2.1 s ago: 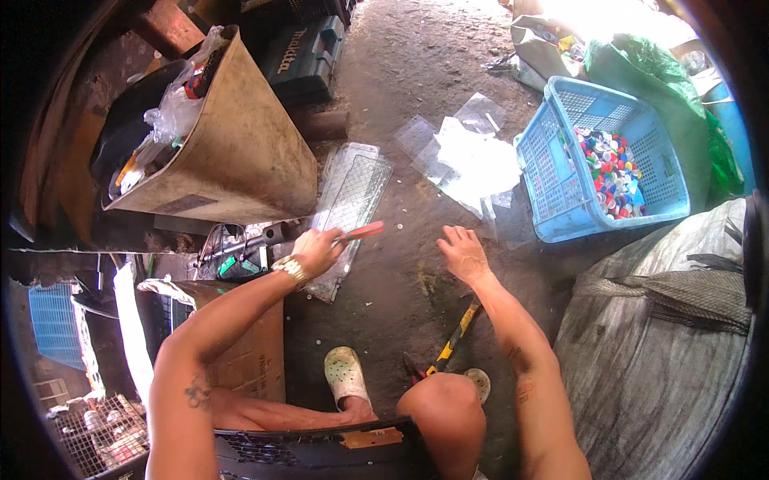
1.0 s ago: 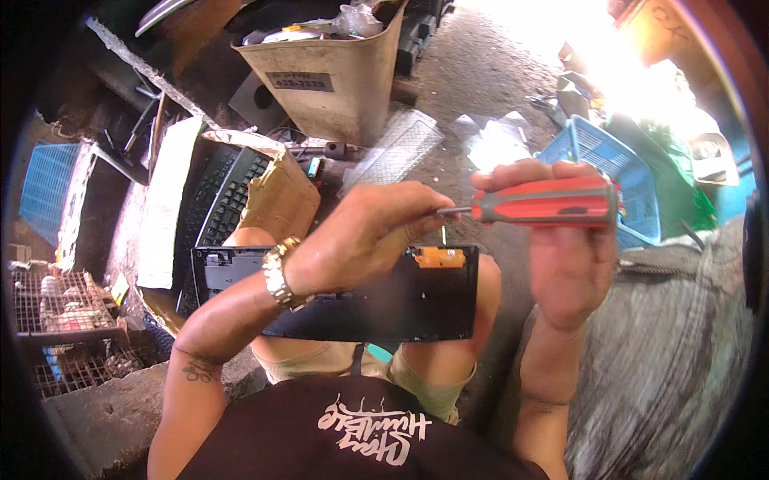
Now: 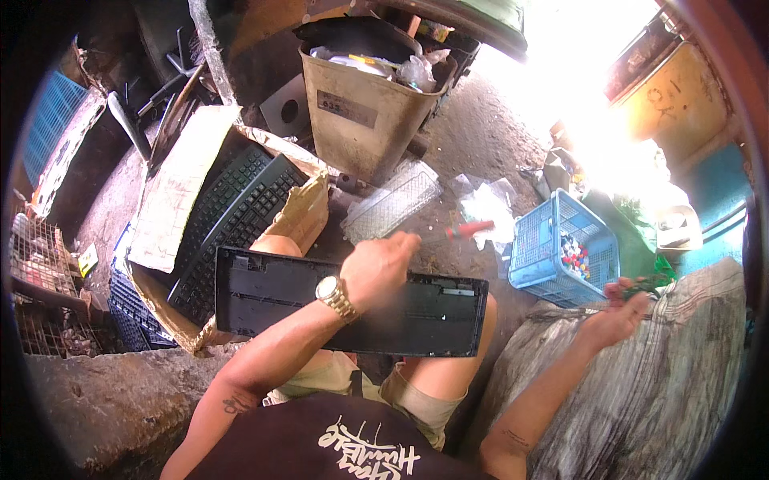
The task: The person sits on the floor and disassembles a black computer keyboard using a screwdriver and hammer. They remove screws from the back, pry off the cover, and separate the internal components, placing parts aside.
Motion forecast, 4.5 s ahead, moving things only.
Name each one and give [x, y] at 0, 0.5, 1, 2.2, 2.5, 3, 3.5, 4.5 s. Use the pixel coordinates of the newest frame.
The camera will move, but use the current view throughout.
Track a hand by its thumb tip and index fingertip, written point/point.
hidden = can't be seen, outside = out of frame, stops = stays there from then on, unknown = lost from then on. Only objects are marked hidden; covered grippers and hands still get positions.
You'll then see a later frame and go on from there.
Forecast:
red-handled screwdriver: [449, 233] [455, 258] hidden hidden [510, 313] [544, 325] [543, 335] [478, 326]
black keyboard back shell: [351, 304] [352, 304] [310, 223] hidden hidden hidden hidden hidden
black keyboard with white-stickered base: [240, 228] [240, 228] [240, 228] [240, 228] [240, 228] [252, 215] [236, 209] [383, 349]
left hand: [401, 255]/[408, 246] [404, 267]/[415, 258] [334, 127]/[337, 110] [201, 127]/[207, 99] [441, 311]/[453, 295] [252, 214]/[223, 198] [219, 201]/[204, 196] [408, 305]/[382, 299]
right hand: [635, 295]/[627, 282] [497, 238]/[493, 230] [489, 316]/[481, 310] [631, 296]/[636, 269] [532, 308]/[532, 287] [544, 322]/[545, 311] [548, 329]/[545, 317] [460, 333]/[464, 323]

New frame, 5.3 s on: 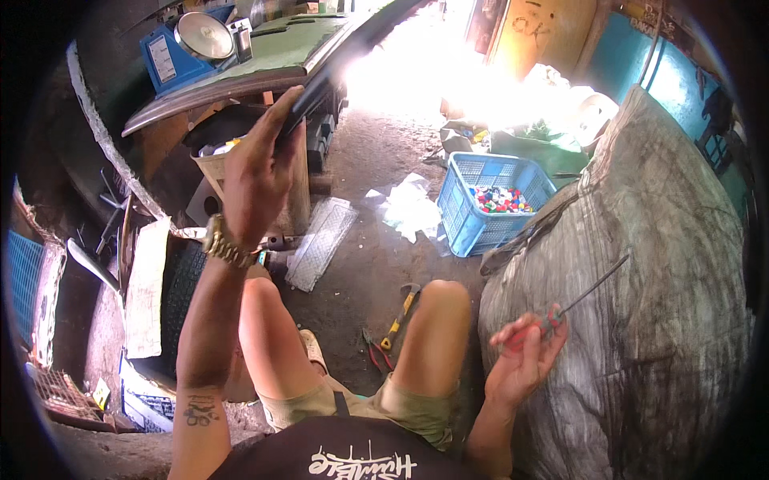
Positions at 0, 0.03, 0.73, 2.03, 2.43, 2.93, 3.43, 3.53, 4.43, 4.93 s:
red-handled screwdriver: [555, 318] [556, 321] [522, 304] [467, 291] [470, 296] [469, 291] [477, 288] [478, 291] [401, 283] [408, 305]
black keyboard with white-stickered base: [342, 58] [368, 49] [354, 297] [339, 290] [339, 292] [332, 299] stops
left hand: [307, 144]/[307, 109] [300, 140]/[307, 102] [344, 354]/[357, 333] [455, 307]/[463, 289] [448, 310]/[461, 299] [459, 312]/[464, 300] [464, 309]/[473, 289] [462, 306]/[463, 295] [392, 299]/[398, 295] [391, 318]/[405, 304]
right hand: [536, 330]/[551, 305] [539, 334]/[554, 308] [542, 316]/[555, 302] [478, 299]/[474, 281] [477, 302]/[487, 291] [487, 307]/[479, 287] [487, 305]/[482, 270] [488, 294]/[487, 264] [410, 286]/[410, 264] [412, 318]/[419, 302]

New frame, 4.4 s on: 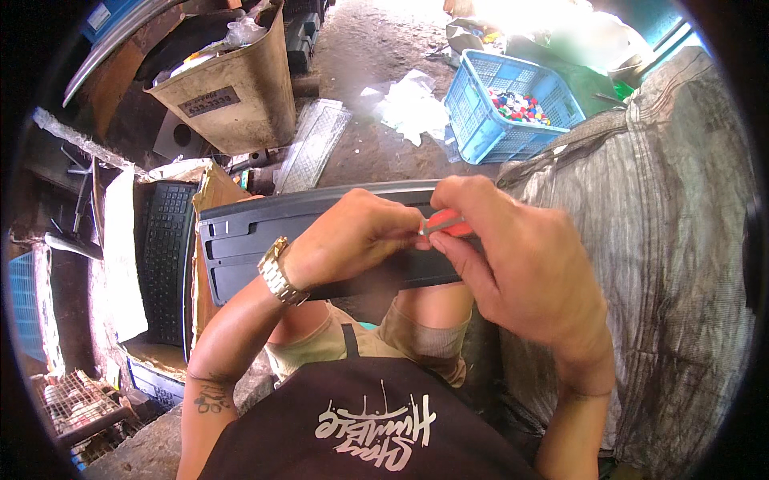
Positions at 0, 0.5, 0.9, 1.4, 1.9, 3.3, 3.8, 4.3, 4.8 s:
red-handled screwdriver: [429, 227] [436, 255] [461, 264] [447, 261] [383, 229] [274, 295] [255, 297] hidden hidden
black keyboard with white-stickered base: [330, 240] [336, 237] [319, 239] [326, 237] [307, 247] [341, 218] [307, 208] hidden hidden
left hand: [412, 243]/[420, 236] [409, 262]/[427, 245] [440, 267]/[439, 252] [437, 267]/[444, 243] [381, 240]/[381, 230] [304, 284]/[305, 266] [316, 282]/[316, 257] [242, 262]/[230, 246] [222, 274]/[221, 259]
right hand: [449, 240]/[452, 209] [449, 283]/[462, 264] [472, 314]/[465, 263] [488, 308]/[471, 262] [424, 251]/[397, 208] [279, 331]/[269, 303] [257, 349]/[239, 323] [217, 336]/[190, 307] [184, 327]/[174, 302]

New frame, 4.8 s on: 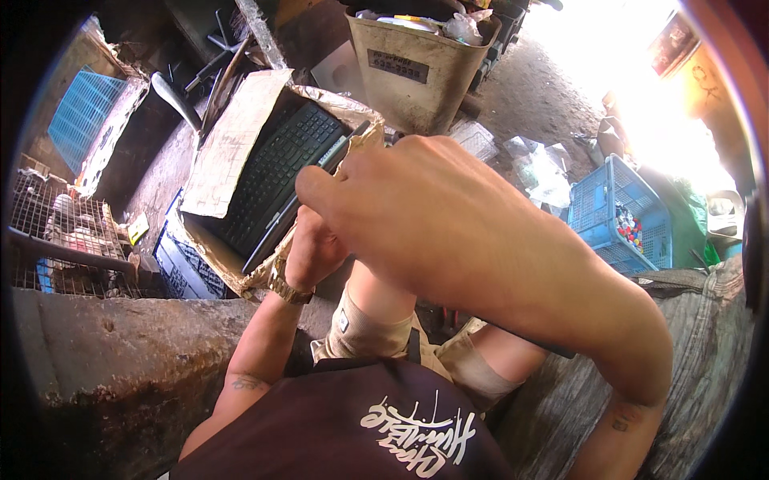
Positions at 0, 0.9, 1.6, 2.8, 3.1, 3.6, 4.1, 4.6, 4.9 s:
red-handled screwdriver: hidden hidden [479, 68] [665, 285] [673, 227] [537, 232] [554, 259] stops
black keyboard with white-stickered base: hidden hidden [472, 256] [547, 200] [553, 190] [464, 225] [467, 240] [465, 227] [460, 229]
yellow and black claw hammer: hidden hidden hidden [488, 278] [488, 278] [488, 278] [488, 278] [516, 287] [558, 260]
left hand: [361, 221]/[371, 208] [369, 224]/[357, 182] [297, 175]/[280, 149] [305, 125]/[353, 112] [363, 125]/[384, 132] [407, 209]/[393, 207] [452, 248]/[443, 223] [442, 234]/[444, 221] [434, 229]/[444, 220]
right hand: [349, 249]/[355, 220] [442, 268]/[414, 231] [572, 212]/[587, 155] [650, 297]/[656, 282] [646, 248]/[646, 232] [523, 250]/[521, 249] [495, 283]/[501, 292] [508, 279]/[508, 282] [538, 252]/[538, 254]

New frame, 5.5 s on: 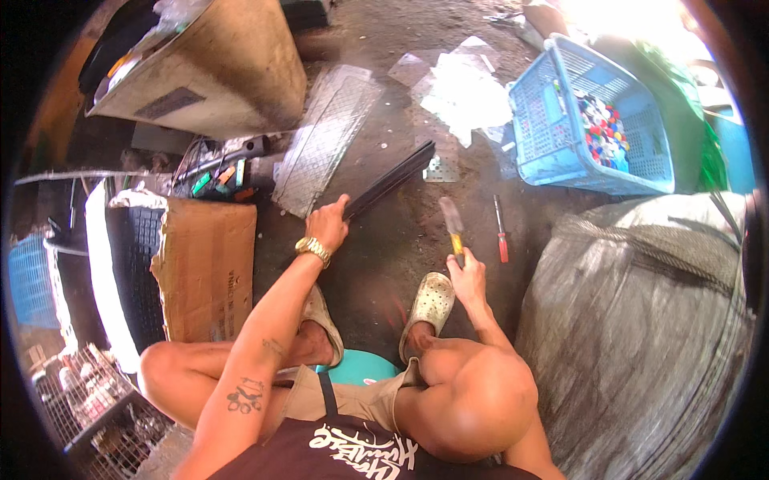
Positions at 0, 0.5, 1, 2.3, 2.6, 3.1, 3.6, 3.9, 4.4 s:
black keyboard with white-stickered base: [367, 196] [386, 219] [394, 221] [415, 243] [421, 222] [354, 209] [433, 297] [490, 266] [453, 239]
black keyboard top half with keys: hidden hidden hidden hidden hidden hidden [306, 206] [304, 214] [339, 217]
white rubber key membrane: hidden hidden hidden hidden hidden hidden [366, 261] [378, 247] [411, 184]
yellow and black claw hammer: [458, 244] [465, 247] [431, 270] hidden [475, 330] stops
left hand: [343, 221]/[346, 202] [359, 239]/[365, 220] [366, 238]/[366, 225] [396, 199]/[407, 197] [413, 199]/[417, 181] [351, 147]/[357, 158] [226, 159]/[232, 156] [259, 188]/[253, 181] [324, 225]/[319, 232]
right hand: [450, 254]/[459, 256] [456, 258]/[464, 264] [419, 268]/[426, 263] [413, 263]/[444, 221] [413, 248]/[435, 203] [357, 231]/[366, 191] [478, 296]/[492, 275] [552, 305]/[570, 294] [467, 311]/[474, 306]

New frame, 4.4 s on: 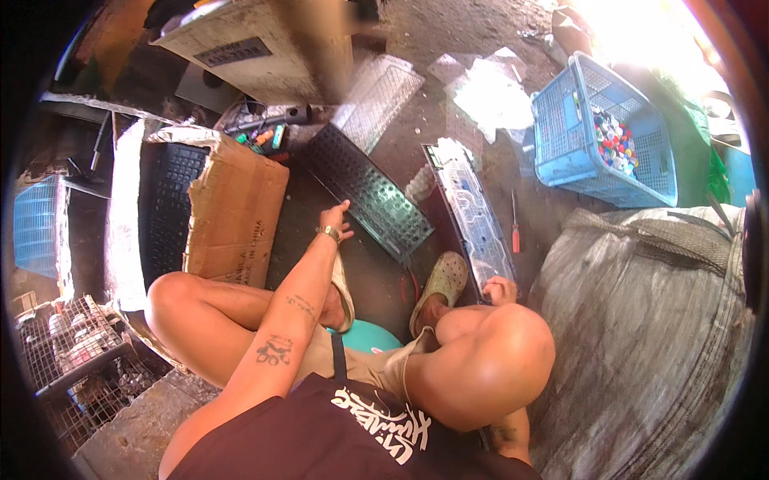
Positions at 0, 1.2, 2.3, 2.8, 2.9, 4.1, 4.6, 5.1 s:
red-handled screwdriver: [515, 224] [515, 224] [516, 233] [515, 225] [522, 222] [322, 327] [346, 320] [295, 326]
black keyboard with white-stickered base: [472, 222] [463, 215] [395, 190] [363, 183] [361, 183] [282, 215] [308, 203] [328, 229]
black keyboard top half with keys: [364, 194] [68, 312] hidden hidden hidden hidden hidden hidden
white rubber key membrane: [439, 168] [436, 170] [430, 108] [396, 177] [381, 169] [294, 194] [318, 201] [339, 206]
left hand: [350, 199]/[342, 207] [52, 333]/[53, 333] [374, 237]/[359, 213] [330, 179]/[339, 188] [328, 179]/[337, 186] [267, 221]/[260, 188] [293, 216]/[286, 193] [308, 217]/[299, 196]
right hand: [477, 293]/[485, 288] [482, 290]/[484, 284] [509, 244]/[514, 240] [507, 233]/[507, 233] [514, 231]/[513, 229] [388, 345]/[395, 306] [403, 323]/[403, 279] [357, 340]/[388, 276]

